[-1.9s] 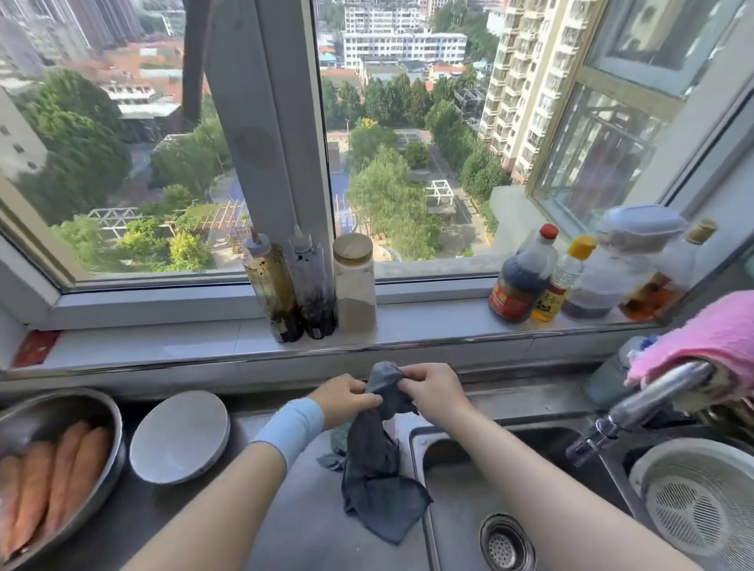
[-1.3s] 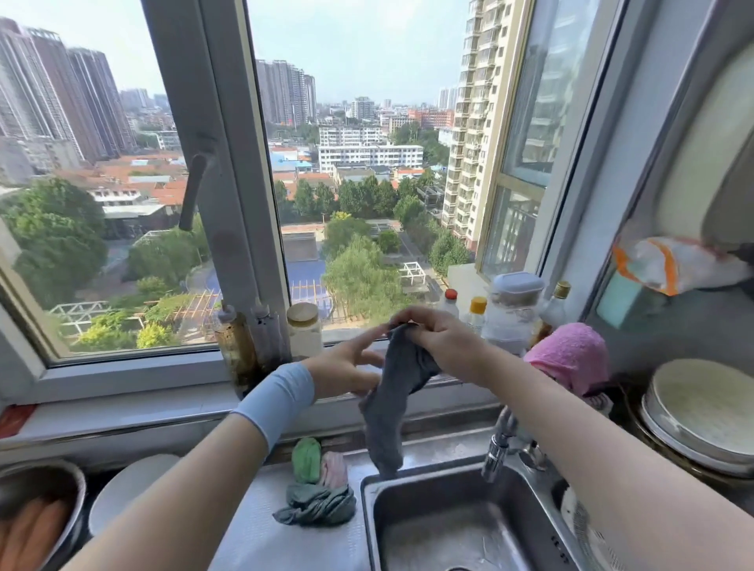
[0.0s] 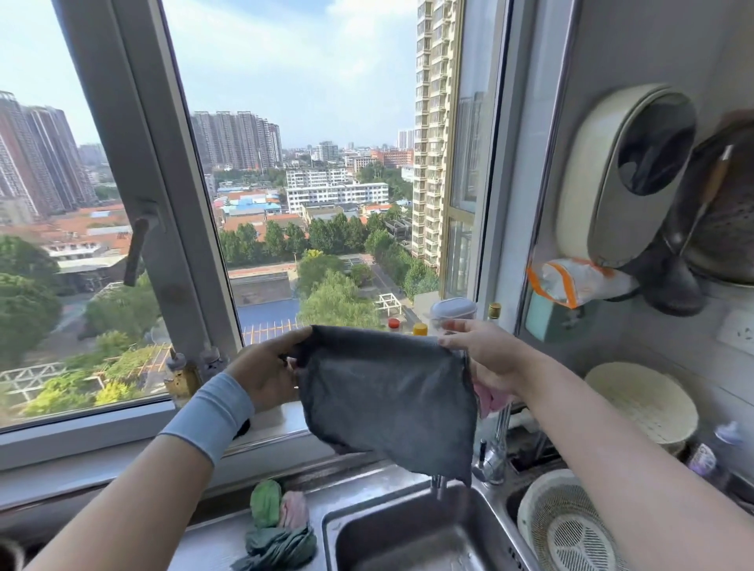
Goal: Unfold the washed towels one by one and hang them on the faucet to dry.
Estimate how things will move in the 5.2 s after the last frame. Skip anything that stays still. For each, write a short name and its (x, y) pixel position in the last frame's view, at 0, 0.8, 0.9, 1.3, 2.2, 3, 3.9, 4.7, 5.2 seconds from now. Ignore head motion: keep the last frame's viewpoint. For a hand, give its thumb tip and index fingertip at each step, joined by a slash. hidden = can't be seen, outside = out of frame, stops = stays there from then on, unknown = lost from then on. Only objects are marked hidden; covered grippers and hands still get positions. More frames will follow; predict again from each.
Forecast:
dark gray towel: (389, 394) (358, 411) (351, 416) (371, 392) (481, 365) (470, 404) (496, 378) stops
sage green towel: (278, 547) (278, 547) (278, 547) (278, 547) (278, 547) (278, 547) (278, 547) (292, 557) (304, 513)
left hand: (320, 337)/(319, 347) (306, 398)/(319, 350) (293, 387)/(315, 359) (295, 346)/(307, 348) (419, 283)/(415, 283) (493, 339)/(499, 341) (317, 417)/(315, 414) (275, 541)/(285, 522) (305, 442)/(305, 442)
right hand: (436, 342)/(433, 330) (425, 365)/(415, 326) (422, 355)/(410, 323) (411, 335)/(405, 339) (561, 327)/(565, 341) (496, 355)/(495, 329) (335, 408)/(332, 414) (299, 539)/(302, 540) (316, 435)/(308, 443)

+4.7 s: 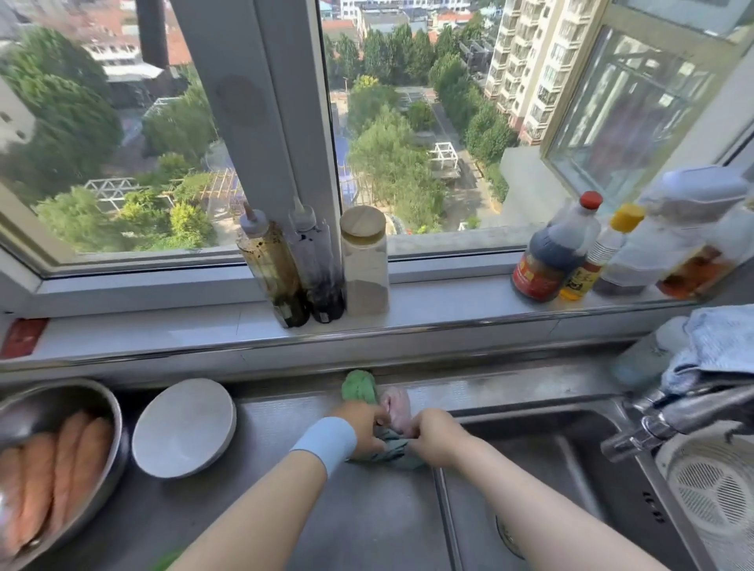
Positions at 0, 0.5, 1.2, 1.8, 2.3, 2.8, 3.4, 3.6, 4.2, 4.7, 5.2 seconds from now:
sage green towel: (391, 450) (438, 458) (653, 479) (624, 408) (609, 392) (506, 382) (486, 367) (489, 367) (500, 335) (581, 305) outside
left hand: (382, 446)/(388, 422) (451, 375)/(446, 371) (620, 307)/(635, 314) (646, 233)/(669, 238) (566, 204)/(520, 255) (495, 255)/(481, 274) (388, 258)/(378, 238) (445, 318)/(406, 236) (384, 285)/(408, 279) (454, 197)/(465, 224) (703, 84)/(669, 138)
right hand: (408, 449)/(411, 450) (462, 363)/(452, 375) (676, 332)/(652, 343) outside outside/(715, 333) (667, 383)/(628, 354) (605, 314)/(596, 258) (628, 250)/(620, 217) (659, 285)/(625, 286) outside outside

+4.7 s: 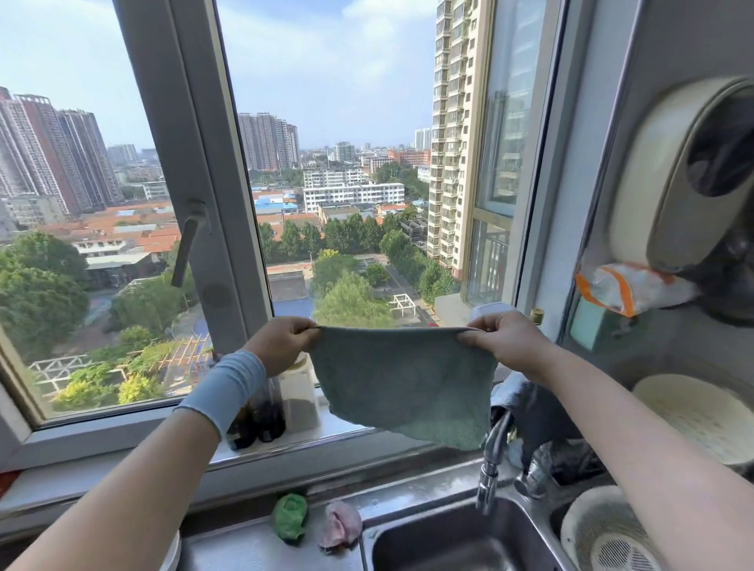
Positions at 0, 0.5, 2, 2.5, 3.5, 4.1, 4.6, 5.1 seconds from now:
sage green towel: (406, 383) (487, 379) (525, 418) (545, 404) stops
pink and white striped towel: (339, 525) (339, 525) (339, 525) (339, 525) (328, 497) (351, 448) (416, 431) (414, 396)
left hand: (318, 331)/(323, 343) (402, 281)/(401, 299) (523, 347)/(514, 352) (388, 394)/(387, 395) (334, 494)/(330, 492) (342, 429)/(347, 431) (389, 349)/(390, 377) (420, 319)/(418, 347)
right hand: (455, 333)/(461, 340) (562, 310)/(576, 327) (545, 361)/(544, 347) (396, 386)/(395, 395) (331, 500)/(341, 496) (370, 430)/(360, 440) (389, 369)/(400, 367) (416, 337)/(413, 316)

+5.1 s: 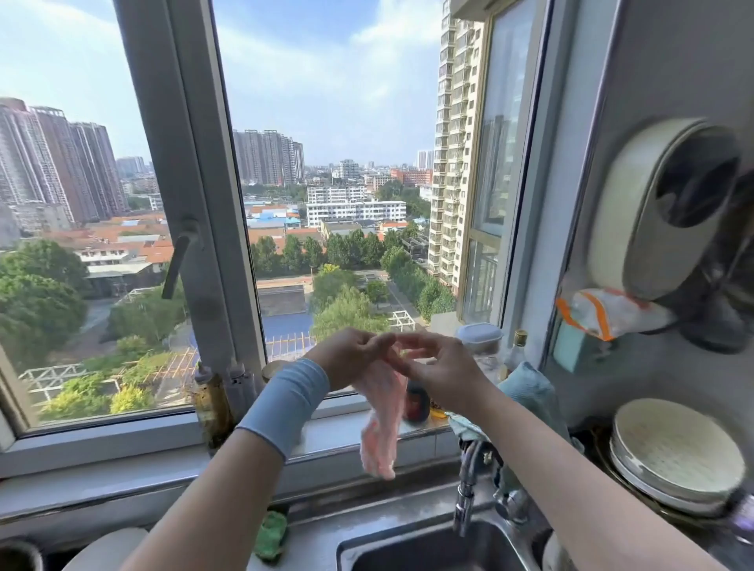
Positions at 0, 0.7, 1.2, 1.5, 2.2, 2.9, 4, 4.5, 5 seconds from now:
pink and white striped towel: (382, 412) (403, 403) (444, 414) (501, 406) (508, 413) (519, 386) (493, 419) stops
bright green towel: (271, 535) (271, 535) (271, 535) (271, 535) (271, 535) (271, 535) (271, 535) (273, 537) (297, 512)
left hand: (395, 338)/(393, 364) (363, 343)/(369, 347) (379, 371)/(392, 363) (442, 341)/(454, 348) (518, 386)/(514, 397) (452, 368)/(463, 371) (293, 458)/(293, 451) (260, 520)/(257, 502) (289, 507)/(287, 502)
right hand: (388, 355)/(389, 335) (426, 332)/(420, 342) (493, 359)/(485, 358) (576, 372)/(566, 363) (525, 394)/(533, 361) (540, 421)/(550, 417) (315, 449)/(314, 452) (268, 526)/(274, 516) (298, 493)/(293, 490)

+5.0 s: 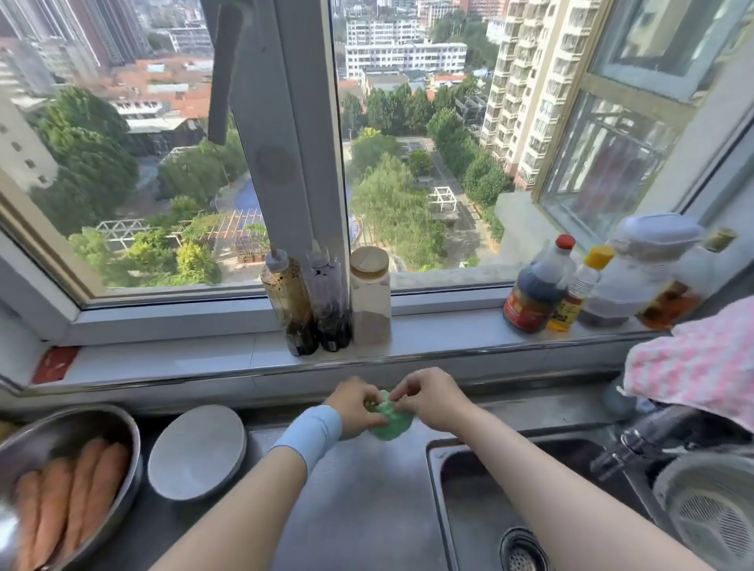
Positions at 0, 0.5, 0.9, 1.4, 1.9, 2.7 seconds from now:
bright green towel: (390, 417) (491, 434) (625, 378) (733, 321) (744, 338) outside
left hand: (388, 419)/(383, 412) (501, 374)/(482, 383) (555, 301)/(559, 293) (622, 197)/(611, 165) (583, 127)/(591, 125) (720, 193)/(681, 181)
right hand: (399, 407)/(394, 405) (510, 350)/(512, 355) (671, 331)/(700, 365) outside outside outside

